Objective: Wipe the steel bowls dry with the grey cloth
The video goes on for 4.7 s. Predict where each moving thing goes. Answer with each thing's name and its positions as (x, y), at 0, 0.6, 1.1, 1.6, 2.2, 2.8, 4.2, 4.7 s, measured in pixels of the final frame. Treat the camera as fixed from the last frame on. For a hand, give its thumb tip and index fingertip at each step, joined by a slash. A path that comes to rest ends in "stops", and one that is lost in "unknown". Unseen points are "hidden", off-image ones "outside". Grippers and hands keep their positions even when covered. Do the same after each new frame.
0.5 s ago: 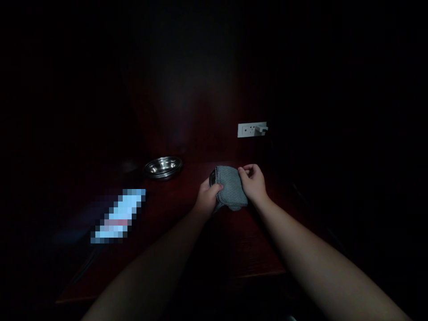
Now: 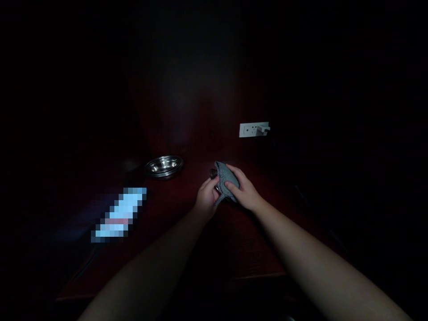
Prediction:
small steel bowl: (217, 182) (222, 181) (220, 188) (222, 189) (221, 183) (224, 181) (229, 178) (229, 177)
grey cloth: (227, 181) (230, 182) (228, 185) (229, 183) (232, 181) (233, 180) (237, 179) (237, 179)
left hand: (221, 177)/(223, 173) (216, 174)/(229, 174) (217, 173)/(230, 177) (227, 181)/(229, 177) (215, 173)/(221, 173) (216, 174)/(224, 177) (241, 196)/(242, 189) (237, 195)/(242, 191)
right hand: (225, 184)/(225, 166) (227, 184)/(226, 165) (232, 179)/(224, 167) (231, 177)/(226, 168) (231, 174)/(228, 167) (229, 178)/(229, 167) (233, 178)/(232, 164) (234, 177)/(232, 164)

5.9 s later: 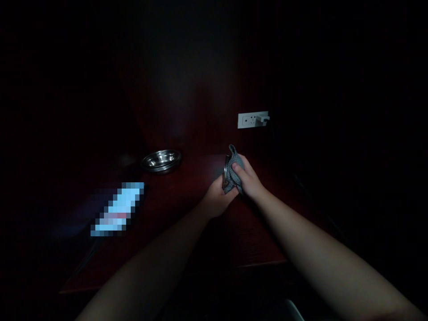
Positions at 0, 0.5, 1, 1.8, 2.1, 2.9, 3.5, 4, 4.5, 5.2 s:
left hand: (241, 189)/(240, 179) (233, 179)/(240, 172) (232, 179)/(239, 174) (233, 178)/(239, 180) (233, 179)/(238, 183) (232, 178)/(238, 183) (232, 178)/(237, 183) (231, 177)/(236, 181) (233, 177)/(239, 180) (239, 182)/(242, 184)

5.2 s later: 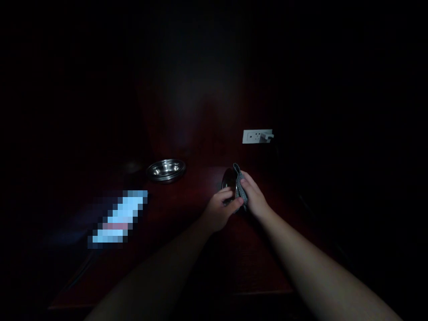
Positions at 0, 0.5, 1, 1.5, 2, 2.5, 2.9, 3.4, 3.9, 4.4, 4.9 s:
small steel bowl: (229, 182) (229, 182) (232, 181) (225, 177) (236, 183) (244, 189) (234, 183) (226, 181) (230, 183) (230, 184) (223, 179)
grey cloth: (240, 186) (239, 186) (242, 185) (234, 186) (247, 189) (252, 176) (244, 184) (236, 184) (240, 185) (239, 185) (228, 185)
left hand: (243, 199)/(246, 201) (242, 198)/(247, 198) (239, 197)/(244, 201) (236, 194)/(242, 185) (255, 220)/(256, 208) (259, 230)/(262, 207) (257, 226)/(254, 194) (253, 221)/(250, 201) (255, 225)/(252, 202) (247, 218)/(246, 202) (238, 202)/(238, 186)
right hand: (241, 178)/(234, 171) (241, 180)/(236, 171) (245, 174)/(234, 180) (240, 178)/(229, 180) (253, 174)/(243, 176) (258, 171)/(247, 175) (250, 173)/(239, 179) (238, 179)/(233, 173) (241, 178)/(236, 173) (243, 177)/(235, 178) (232, 182)/(223, 179)

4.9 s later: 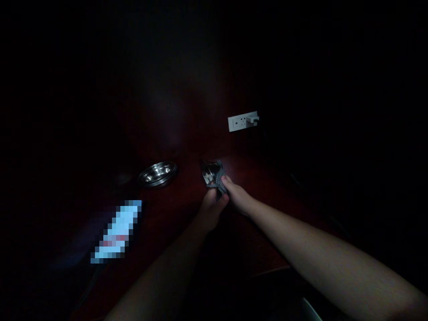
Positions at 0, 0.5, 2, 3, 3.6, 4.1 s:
small steel bowl: (211, 174) (212, 174) (205, 182) (219, 178) (218, 181) (219, 182)
grey cloth: (219, 178) (222, 182) (216, 187) (227, 181) hidden hidden
left hand: (227, 194)/(228, 178) (229, 194)/(226, 179) (218, 183)/(218, 178) (223, 189)/(233, 181) (226, 192)/(232, 181) (229, 193)/(233, 183)
right hand: (221, 175)/(214, 173) (222, 173)/(212, 176) (217, 192)/(211, 171) (228, 171)/(222, 168) unknown

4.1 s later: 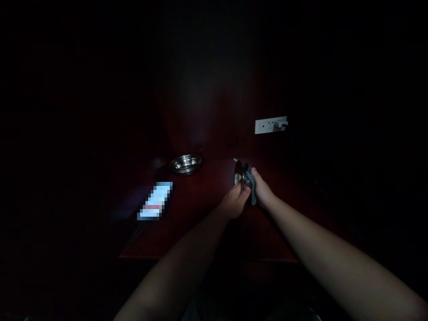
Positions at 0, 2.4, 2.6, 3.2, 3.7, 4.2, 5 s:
small steel bowl: (241, 177) (241, 171) (244, 172) (236, 171) (230, 170) (232, 171) (237, 171)
grey cloth: hidden (248, 176) (251, 176) (245, 180) (239, 179) (241, 173) (244, 176)
left hand: (249, 187)/(253, 179) (245, 181)/(253, 173) (244, 184)/(256, 178) (238, 181)/(244, 170) (232, 174)/(241, 172) (248, 184)/(251, 174) (243, 180)/(248, 174)

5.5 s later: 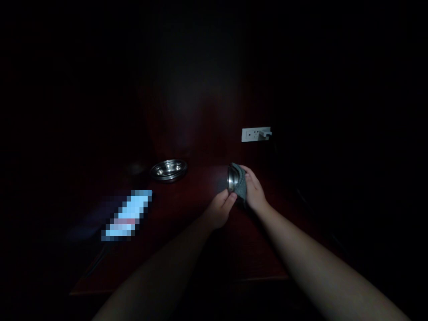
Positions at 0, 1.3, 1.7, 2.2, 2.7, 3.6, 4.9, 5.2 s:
small steel bowl: (233, 179) (236, 198) (236, 199) (238, 203) (223, 210) (210, 230) stops
grey cloth: (241, 184) (250, 205) (250, 211) (253, 212) (234, 205) (219, 227) (215, 221) (214, 226)
left hand: (236, 194)/(244, 189) (254, 236)/(254, 219) (249, 231)/(250, 228) (247, 234)/(252, 232) (214, 211)/(233, 207) (194, 209)/(224, 211) (195, 208)/(225, 211) (197, 208)/(221, 209)
right hand: (245, 173)/(238, 167) (253, 187)/(239, 193) (253, 189)/(239, 196) (260, 195)/(245, 197) (232, 215)/(234, 190) (214, 242)/(209, 207) (208, 229)/(211, 205) (211, 251)/(203, 219)

